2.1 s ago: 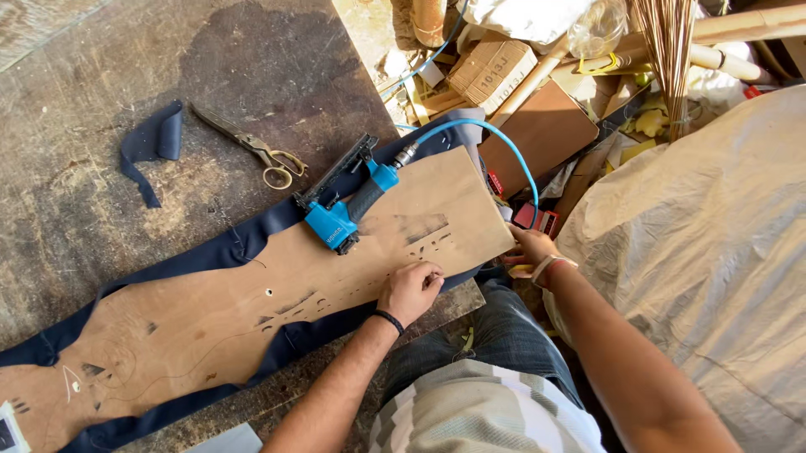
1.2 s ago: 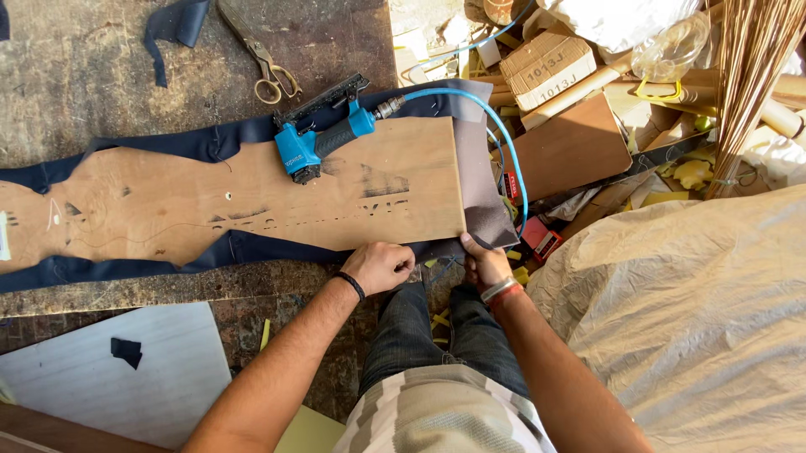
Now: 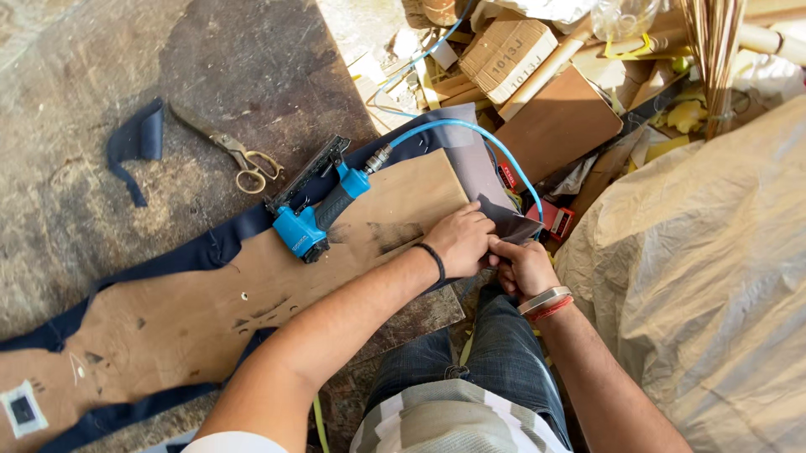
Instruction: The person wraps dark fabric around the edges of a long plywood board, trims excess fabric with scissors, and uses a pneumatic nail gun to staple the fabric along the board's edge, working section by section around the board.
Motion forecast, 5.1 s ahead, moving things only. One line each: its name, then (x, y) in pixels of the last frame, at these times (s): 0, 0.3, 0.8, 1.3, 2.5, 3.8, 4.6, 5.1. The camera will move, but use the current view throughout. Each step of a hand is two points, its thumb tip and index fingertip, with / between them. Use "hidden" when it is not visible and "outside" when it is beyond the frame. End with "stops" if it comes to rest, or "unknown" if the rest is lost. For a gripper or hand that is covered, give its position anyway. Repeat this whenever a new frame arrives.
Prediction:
long plywood board wrapped in dark fabric: (239, 299) (245, 281) (268, 281) (262, 292) (280, 271) (189, 280) stops
blue pneumatic staple gun: (317, 210) (317, 210) (317, 210) (318, 212) (492, 289) (362, 269) (378, 221) (378, 221)
large brass-handled scissors: (229, 145) (229, 145) (229, 145) (229, 145) (229, 145) (229, 145) (229, 145) (205, 131)
left hand: (486, 264)/(484, 247) (502, 260)/(484, 242) (510, 257)/(496, 237) (508, 244)/(491, 240) (504, 249)/(495, 227) (278, 419)/(277, 407) (264, 344)/(259, 337) (252, 320)/(257, 323)
right hand: (496, 240)/(501, 263) (539, 257)/(500, 252) (555, 263)/(484, 243) (333, 232)/(295, 194) (485, 319)/(497, 312) (358, 308)/(350, 289) (288, 219)/(280, 206) (209, 165)/(224, 161)

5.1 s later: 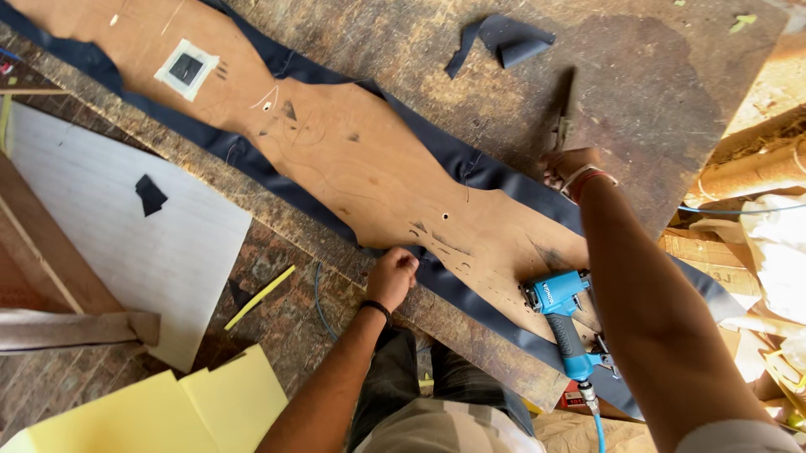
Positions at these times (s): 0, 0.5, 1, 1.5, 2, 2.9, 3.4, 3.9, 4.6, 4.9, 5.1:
large brass-handled scissors: (562, 126) (465, 331) (474, 307) (511, 263) (491, 244) (281, 209) (271, 207) (307, 175) (313, 132) (318, 131) (319, 127)
left hand: (418, 259)/(416, 264) (412, 246)/(411, 251) (408, 233)/(406, 236) (463, 186)/(459, 188) (455, 183)/(452, 186) (244, 151)/(239, 156) (249, 160)/(247, 160) (295, 88)/(292, 90) (287, 93)/(285, 93) stops
right hand: (537, 148)/(543, 155) (478, 356)/(484, 381) (480, 340)/(485, 363) (513, 286)/(519, 313) (489, 268)/(504, 292) (279, 227)/(301, 251) (266, 235)/(288, 256) (297, 194)/(310, 223) (308, 152)/(330, 174) (311, 159)/(337, 172) (312, 155)/(341, 167)

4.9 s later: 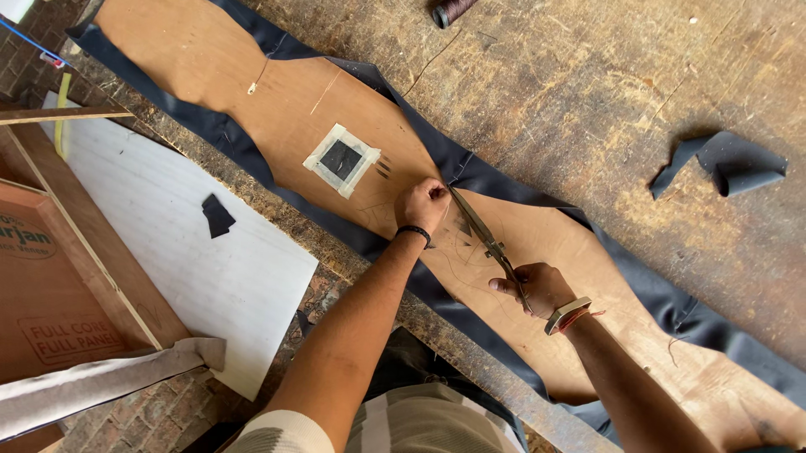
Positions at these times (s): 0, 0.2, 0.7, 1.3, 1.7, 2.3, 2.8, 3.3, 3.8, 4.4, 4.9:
large brass-handled scissors: (496, 250) (496, 245) (423, 231) (268, 210) (241, 199) (280, 173) (294, 121) (313, 140) (508, 105) (507, 98) (507, 98)
left hand: (448, 191)/(443, 193) (447, 187)/(442, 189) (318, 196)/(316, 195) (247, 143)/(247, 145) (244, 141)/(245, 147) (239, 173)/(241, 166) (280, 79)/(281, 76) (277, 92)/(278, 94) (229, 201)/(236, 208) (280, 202)/(294, 193) (373, 274)/(389, 276)
right hand: (490, 285)/(517, 300) (491, 280)/(521, 294) (423, 262)/(439, 283) (264, 232)/(285, 256) (247, 214)/(263, 244) (275, 197)/(295, 227) (293, 145)/(313, 171) (309, 171)/(327, 190) (485, 106)/(480, 123) (430, 184)/(424, 180) outside

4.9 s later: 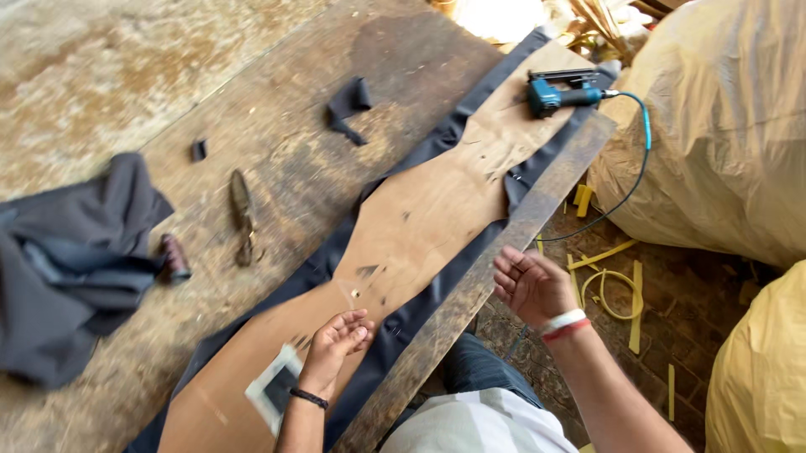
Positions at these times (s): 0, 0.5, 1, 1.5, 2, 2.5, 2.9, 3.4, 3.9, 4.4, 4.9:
long plywood board wrapped in dark fabric: (390, 245) (390, 245) (390, 245) (390, 245) (377, 281) (375, 215) (383, 215) (435, 170) (441, 177) (413, 176) (403, 160)
blue pneumatic staple gun: (560, 93) (560, 93) (542, 91) (517, 157) (499, 263) (462, 208) (489, 166) (496, 153) (496, 153) (496, 153) (499, 161)
left hand: (357, 329)/(363, 317) (446, 212)/(448, 211) (433, 219)/(424, 218) (388, 241)/(367, 237) (362, 230)/(332, 234) (360, 208)/(322, 213) (363, 237)/(344, 206) (442, 214)/(409, 154) (481, 90)/(470, 58) (447, 106)/(432, 75) (419, 104)/(413, 52)
right hand: (530, 254)/(506, 253) (556, 153)/(554, 149) (539, 124)/(539, 93) (516, 177)/(521, 169) (505, 288)/(510, 276) (458, 233)/(470, 221) (469, 187)/(479, 174) (481, 87)/(463, 91) (472, 98)/(459, 100) (454, 102)/(442, 110) (468, 206)/(480, 181)

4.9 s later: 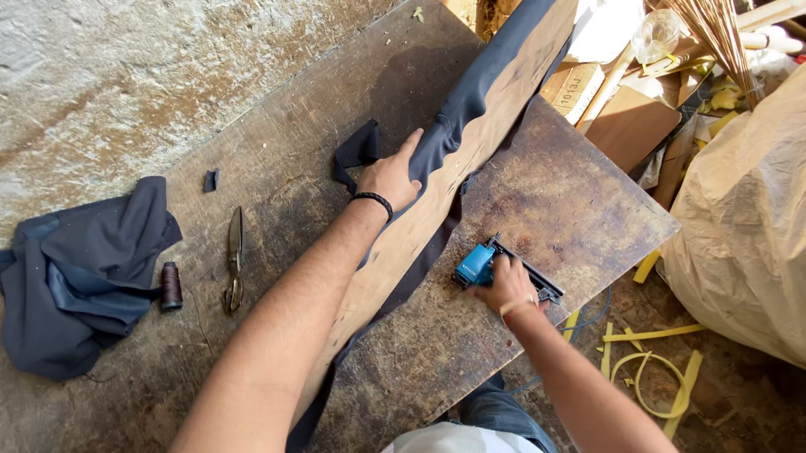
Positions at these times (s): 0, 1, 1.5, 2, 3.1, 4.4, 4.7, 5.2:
long plywood board wrapped in dark fabric: (416, 214) (401, 222) (393, 237) (422, 265) (389, 257) (373, 260) (378, 260) (399, 315)
blue pneumatic staple gun: (500, 271) (469, 185) (477, 239) (486, 281) (483, 272) (429, 246) (466, 281) (474, 295)
left hand: (417, 185)/(419, 123) (410, 190)/(399, 146) (406, 201)/(396, 149) (386, 278)/(395, 239) (375, 246)/(378, 182) (367, 248)/(359, 181) (386, 240)/(374, 188) (343, 329)/(360, 293)
right hand: (471, 291)/(492, 263) (462, 212)/(468, 205) (465, 254)/(476, 232) (455, 226)/(436, 225) (429, 267)/(441, 259) (424, 268)/(436, 265) (428, 292)/(448, 267) (427, 279)/(411, 272)

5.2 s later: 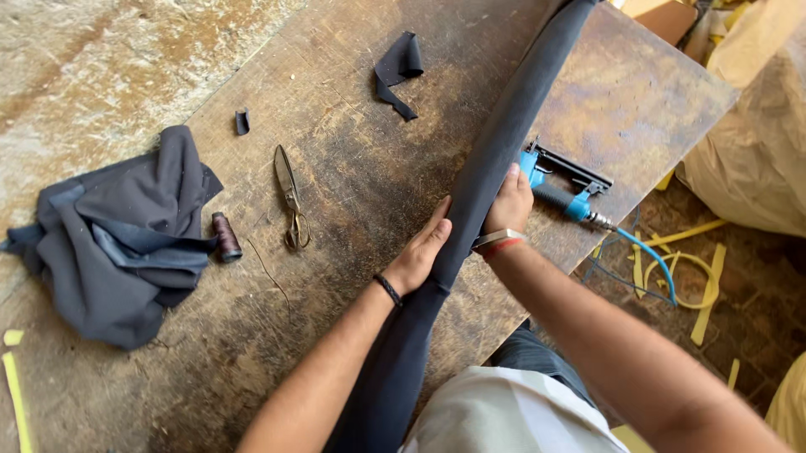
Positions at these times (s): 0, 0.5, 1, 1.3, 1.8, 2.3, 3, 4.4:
long plywood board wrapped in dark fabric: (460, 233) (449, 224) (438, 187) (427, 200) (428, 206) (425, 224) (409, 264) (412, 228)
blue pneumatic staple gun: (557, 182) (557, 182) (557, 182) (534, 168) (507, 148) (483, 189) (458, 246) (518, 215)
left hand: (449, 219)/(449, 190) (514, 143)/(501, 83) (425, 181)/(418, 111) (421, 178)/(418, 111) (423, 182)/(416, 114) (425, 205)/(415, 120) (404, 215)/(398, 165) (379, 298)/(361, 254)
right hand: (518, 164)/(495, 163) (482, 163)/(470, 164) (480, 185)/(488, 175) (531, 189)/(542, 160) (497, 178)/(497, 165) (474, 219)/(476, 210) (456, 268)/(462, 258) (495, 232)/(495, 188)

